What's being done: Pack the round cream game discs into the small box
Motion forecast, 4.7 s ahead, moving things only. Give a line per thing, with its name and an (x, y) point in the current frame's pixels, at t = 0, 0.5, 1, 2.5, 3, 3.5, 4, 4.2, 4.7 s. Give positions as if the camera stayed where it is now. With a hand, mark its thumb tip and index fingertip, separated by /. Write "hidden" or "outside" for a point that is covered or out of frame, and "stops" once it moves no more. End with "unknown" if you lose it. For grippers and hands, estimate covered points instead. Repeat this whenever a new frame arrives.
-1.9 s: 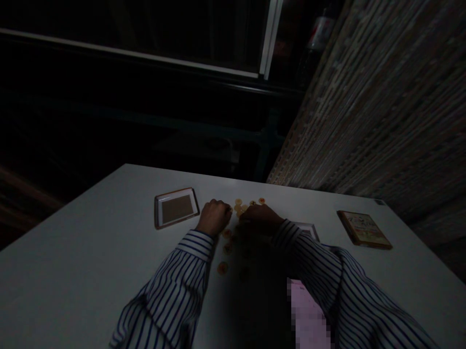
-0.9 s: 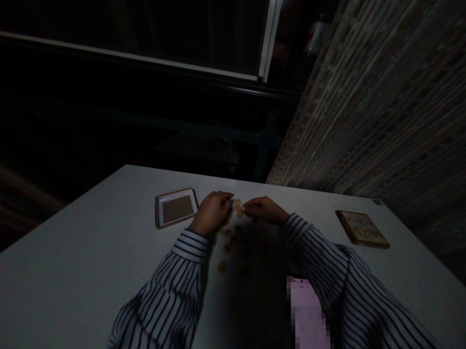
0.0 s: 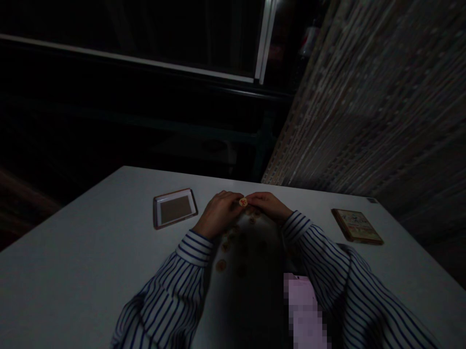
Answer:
round cream game disc: (243, 202) (244, 201) (246, 203) (278, 226) (280, 227) hidden hidden hidden hidden
left hand: (245, 205)/(246, 201) (246, 207)/(244, 201) (250, 208)/(248, 201) (288, 230)/(284, 223) (288, 231)/(281, 224) (287, 230)/(281, 224) (286, 235)/(278, 228) (285, 233)/(281, 228) (283, 232)/(280, 229)
right hand: (247, 200)/(243, 203) (253, 200)/(249, 203) (272, 207)/(267, 206) (285, 227)/(280, 225) (289, 229)/(284, 229) (291, 231)/(287, 234) (288, 233)/(285, 232) (288, 234)/(283, 231) (286, 237)/(280, 229)

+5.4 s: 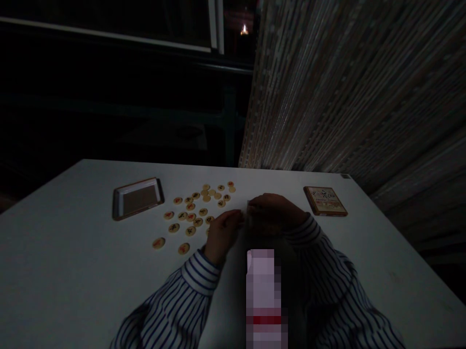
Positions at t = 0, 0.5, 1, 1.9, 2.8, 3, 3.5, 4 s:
left hand: (241, 214)/(243, 213) (244, 224)/(247, 217) stops
right hand: (252, 212)/(249, 208) (257, 218)/(256, 217) (255, 220)/(257, 220) (256, 223)/(256, 221) stops

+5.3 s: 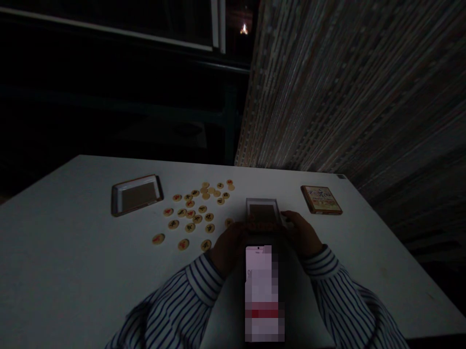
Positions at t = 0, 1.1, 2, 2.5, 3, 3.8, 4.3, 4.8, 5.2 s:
round cream game disc: (183, 244) (183, 244) (183, 244) (183, 244) (183, 244) (183, 246) (184, 245) (182, 243) (198, 230)
left hand: (246, 234)/(251, 226) (250, 238)/(257, 229) (251, 237)/(258, 227) (248, 235)/(255, 230) (212, 244)/(217, 234) (184, 253)/(185, 239) (184, 249)/(186, 236) (185, 246)/(185, 232) (200, 231)/(201, 219)
right hand: (281, 227)/(281, 213) (279, 229)/(275, 217) (279, 230)/(277, 217) (281, 228)/(279, 216) (270, 224)/(266, 221) (200, 249)/(204, 240) (199, 248)/(201, 237) (210, 234)/(207, 225) (224, 224)/(220, 212)

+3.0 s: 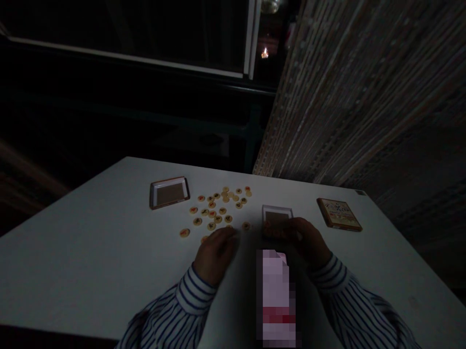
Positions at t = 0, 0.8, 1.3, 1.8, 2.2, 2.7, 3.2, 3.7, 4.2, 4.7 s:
round cream game disc: (205, 239) (206, 241) (206, 241) (206, 238) (221, 227) (245, 213) (266, 201) (272, 193) (276, 197) hidden
left hand: (234, 241)/(238, 233) (206, 248)/(207, 235) (206, 244)/(208, 233) (209, 240)/(208, 228) (224, 228)/(225, 218) (249, 216)/(249, 207) (268, 205)/(268, 196) (276, 195)/(275, 189) (281, 200)/(279, 197) (278, 198)/(278, 198)
right hand: (287, 230)/(283, 227) (222, 245)/(224, 237) (221, 244)/(222, 235) (231, 232)/(228, 224) (245, 224)/(241, 213) (270, 216)/(264, 207) (289, 213)/(282, 203) (293, 211)/(286, 201) (287, 200)/(283, 202) (284, 202)/(280, 201)

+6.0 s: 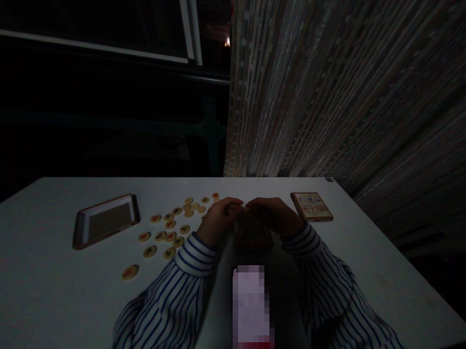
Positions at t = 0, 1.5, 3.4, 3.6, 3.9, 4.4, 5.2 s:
left hand: (244, 210)/(244, 205) (236, 219)/(240, 219) (240, 230)/(238, 233) stops
right hand: (251, 212)/(246, 210) (250, 222)/(245, 219) (246, 240)/(246, 232) unknown

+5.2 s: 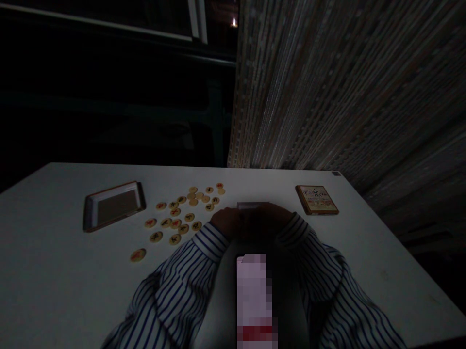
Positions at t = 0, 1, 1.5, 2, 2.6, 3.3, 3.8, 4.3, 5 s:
left hand: (243, 221)/(242, 222) (234, 203)/(233, 207) (231, 209)/(231, 210) (211, 218)/(211, 215) (169, 232)/(171, 227) (113, 239)/(116, 237) (120, 242)/(123, 240) (117, 244)/(120, 239) (108, 245)/(114, 240)

